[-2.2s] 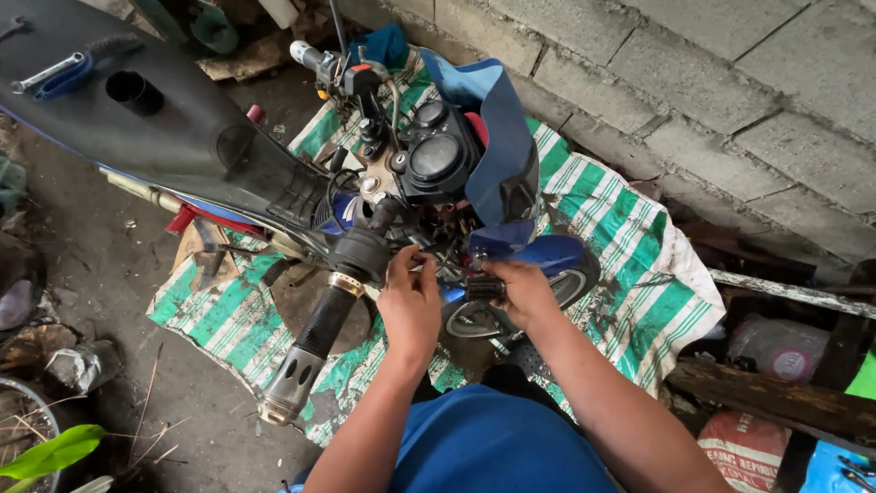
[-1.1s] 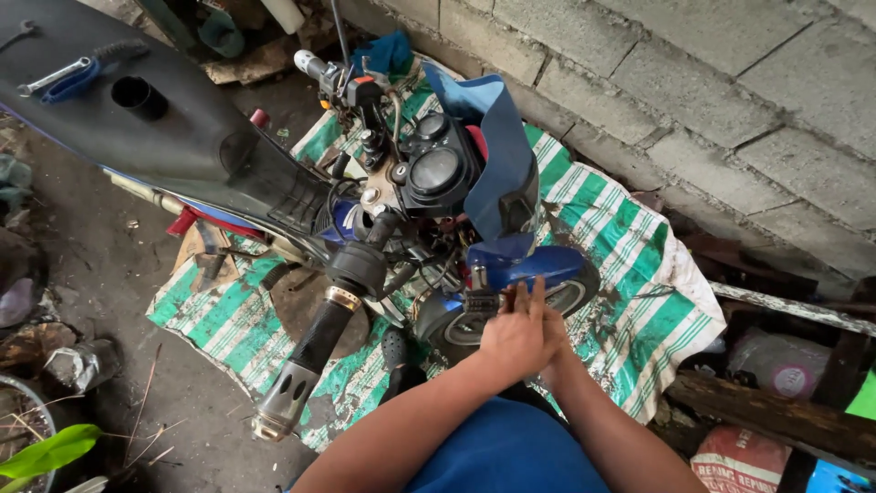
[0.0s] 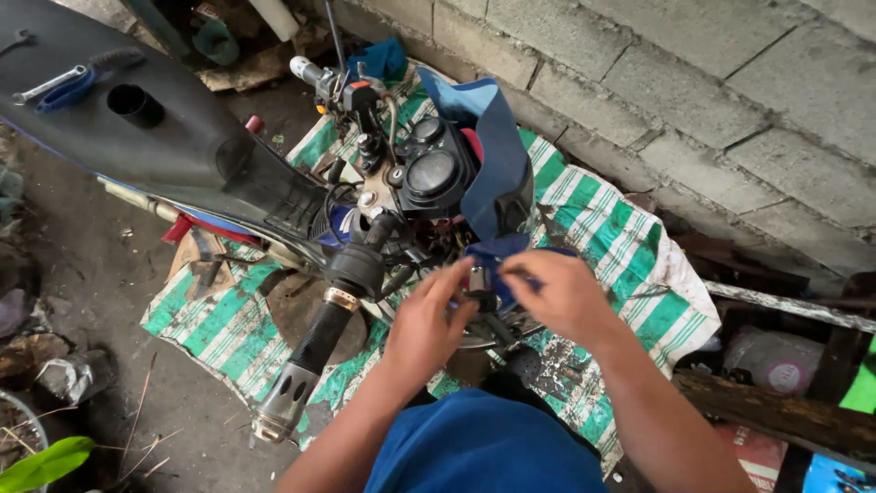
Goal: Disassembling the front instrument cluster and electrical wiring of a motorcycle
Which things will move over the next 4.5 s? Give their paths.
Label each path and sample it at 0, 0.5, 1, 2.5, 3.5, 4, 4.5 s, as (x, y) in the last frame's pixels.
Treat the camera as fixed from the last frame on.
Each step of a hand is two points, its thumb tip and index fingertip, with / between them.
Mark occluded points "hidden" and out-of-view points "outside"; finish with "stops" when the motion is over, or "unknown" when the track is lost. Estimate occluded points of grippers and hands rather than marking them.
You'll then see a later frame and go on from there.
thin black wire: (509, 278) (458, 270) (433, 288) (430, 284) (482, 296) (502, 301) (501, 310)
left hand: (474, 306)/(473, 262) (442, 275)/(451, 266) (401, 290)/(400, 276) (417, 286)/(416, 276) (546, 283)/(552, 259) (572, 346)/(563, 282) (529, 360)/(521, 346)
right hand: (505, 281)/(500, 273) (459, 276)/(453, 271) (484, 282)/(487, 293) (475, 277)/(480, 285) (535, 286)/(531, 281) (511, 296)/(501, 299) (518, 288)/(509, 293)

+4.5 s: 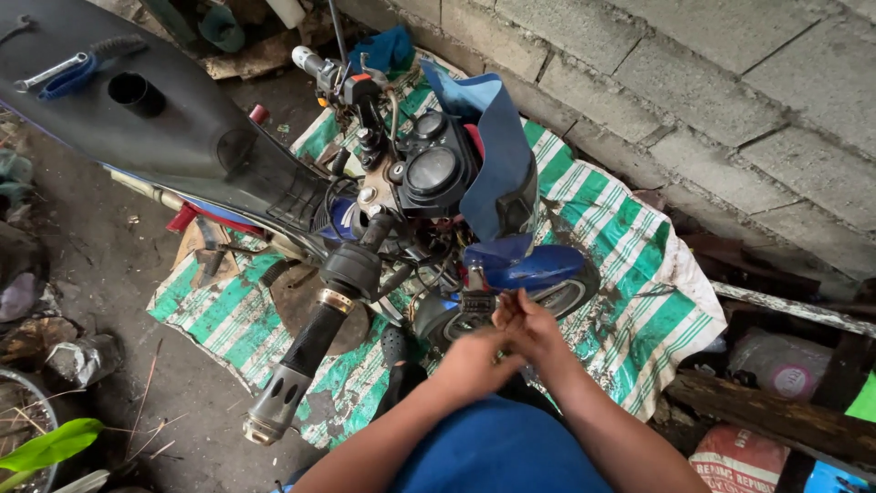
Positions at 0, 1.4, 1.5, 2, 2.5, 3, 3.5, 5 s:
thin black wire: (501, 310) (442, 283) (442, 283) (432, 275) (470, 291) (502, 303) (463, 305) (448, 297)
left hand: (527, 363)/(519, 349) (421, 273)/(404, 246) (424, 271)/(404, 243) (427, 277)/(401, 248) (536, 304)/(534, 248) (562, 352)/(540, 282) (465, 316)/(473, 318) (462, 273)/(468, 277)
right hand: (519, 288)/(509, 293) (483, 281)/(481, 287) (474, 280)/(474, 288) (468, 273)/(471, 279) (499, 288)/(494, 292) (525, 291)/(510, 295) (511, 294)/(500, 302) (574, 277)/(567, 284)

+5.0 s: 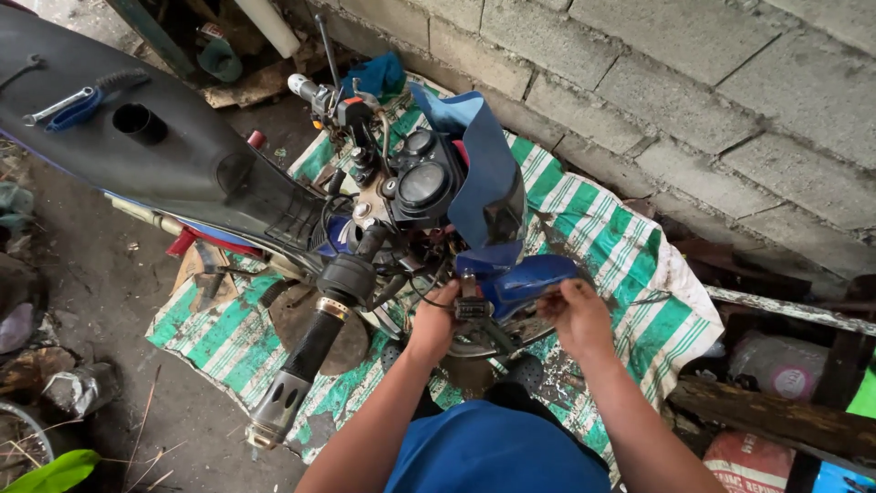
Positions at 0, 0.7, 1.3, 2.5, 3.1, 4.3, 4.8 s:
thin black wire: (445, 305) (474, 270) (441, 288) (429, 297) (426, 292) hidden (493, 309)
left hand: (457, 281)/(463, 285) (464, 286)/(472, 247) (432, 279)/(400, 254) (424, 302)/(408, 290) (413, 297)/(410, 282) (558, 343)/(544, 303) unknown
right hand: (565, 281)/(559, 288) (467, 274)/(474, 275) (480, 283)/(477, 289) (474, 284)/(478, 292) (474, 283)/(475, 292) (510, 294)/(499, 298) (510, 294)/(502, 301)

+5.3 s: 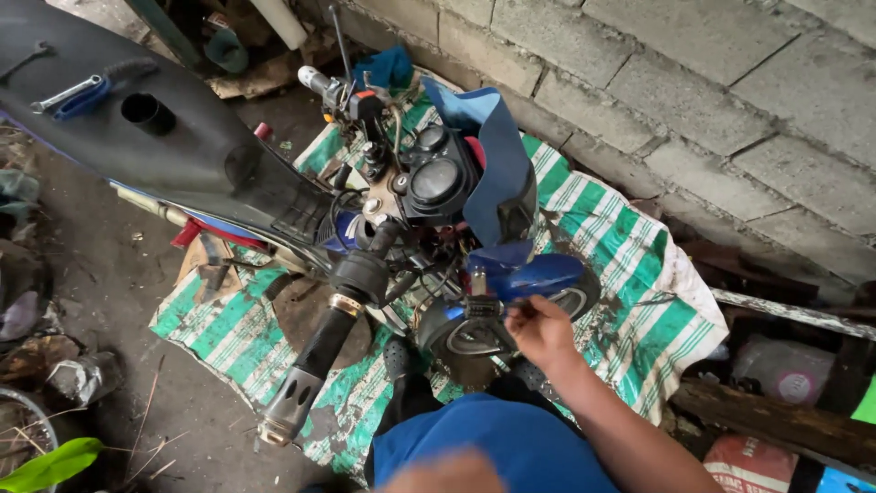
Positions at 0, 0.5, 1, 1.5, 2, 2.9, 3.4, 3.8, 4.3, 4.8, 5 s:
thin black wire: (506, 310) (471, 283) (459, 290) (453, 284) (446, 283) (445, 291) (446, 284) (504, 290) (509, 315) (464, 311) (460, 309)
left hand: outside/(474, 492) (477, 297)/(463, 269) (439, 284)/(443, 283) (440, 267)/(441, 268) (432, 281)/(421, 273) (448, 292)/(432, 294) (454, 293)/(425, 268) (569, 325)/(547, 270) (562, 364)/(537, 306) (472, 301)/(481, 313) (482, 289)/(486, 297)
right hand: (532, 298)/(529, 301) (484, 298)/(483, 296) (506, 291)/(503, 290) (482, 282)/(489, 294) (481, 285)/(487, 293) (484, 286)/(491, 293) (484, 284)/(486, 291) (514, 296)/(504, 293) (536, 307)/(517, 315) (520, 306)/(510, 309) (530, 301)/(527, 305)

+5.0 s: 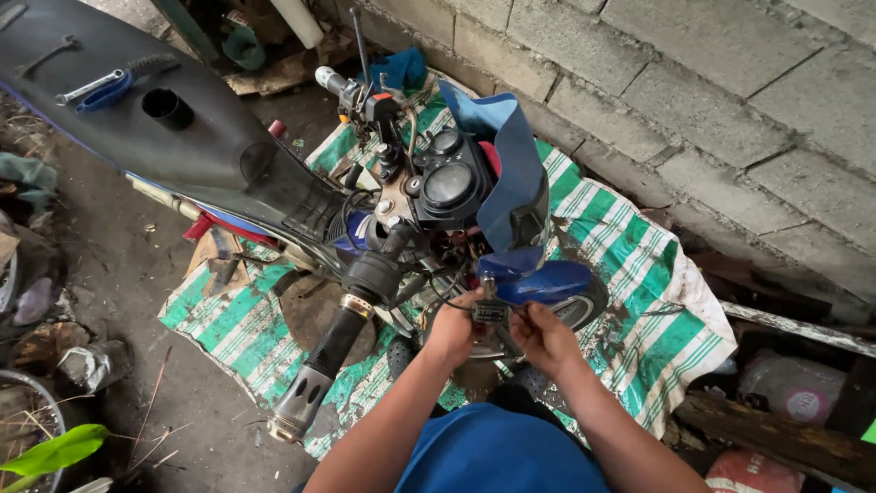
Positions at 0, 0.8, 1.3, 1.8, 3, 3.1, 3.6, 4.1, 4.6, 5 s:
thin black wire: (463, 307) (513, 306) (473, 278) (461, 288) (446, 285) (444, 285) (462, 280) (448, 280) (529, 299) (538, 300)
left hand: (485, 288)/(489, 296) (468, 315)/(477, 326) (467, 286)/(468, 258) (442, 281)/(426, 256) (450, 284)/(435, 277) (451, 286)/(434, 278) (470, 276)/(456, 267) (454, 285)/(432, 261) (529, 298)/(496, 255) (558, 347)/(557, 299)
right hand: (533, 303)/(530, 306) (575, 291)/(584, 282) (459, 278)/(458, 268) (507, 282)/(505, 293) (489, 286)/(495, 292) (489, 286)/(496, 293) (488, 285)/(493, 292) (489, 284)/(493, 290) (528, 313)/(523, 289) (557, 297)/(548, 283)

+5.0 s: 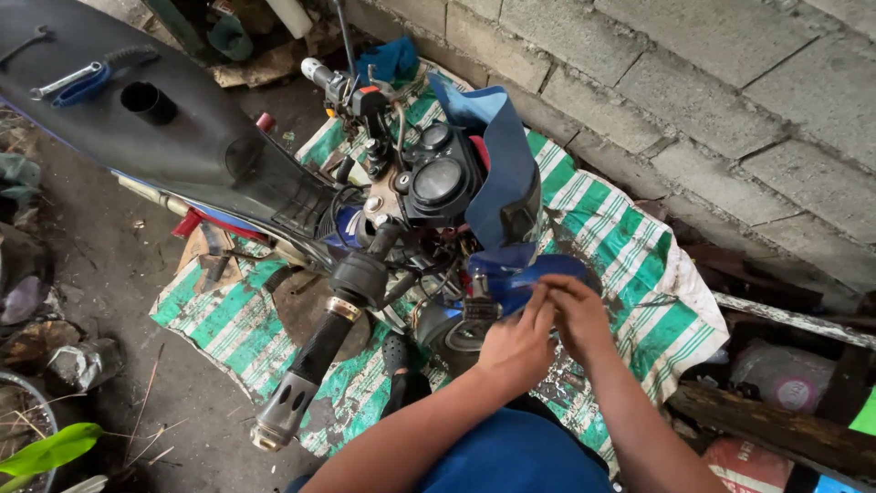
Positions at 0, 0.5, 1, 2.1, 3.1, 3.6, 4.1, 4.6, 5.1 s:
thin black wire: (531, 296) (467, 309) (446, 302) (496, 281) (453, 284) (435, 273) (480, 287) (506, 314) (504, 308)
left hand: (551, 343)/(550, 295) (460, 316)/(465, 314) (465, 294)/(475, 288) (493, 311)/(490, 268) (435, 277)/(424, 255) (436, 278)/(415, 257) (547, 304)/(536, 270) (511, 355)/(508, 326) (488, 372)/(493, 362)
right hand: (550, 292)/(540, 278) (518, 310)/(511, 299) (501, 306)/(492, 297) (500, 287)/(496, 269) (479, 281)/(483, 292) (476, 280)/(480, 288) (528, 295)/(521, 294) (506, 313)/(501, 311) (513, 313)/(509, 310)

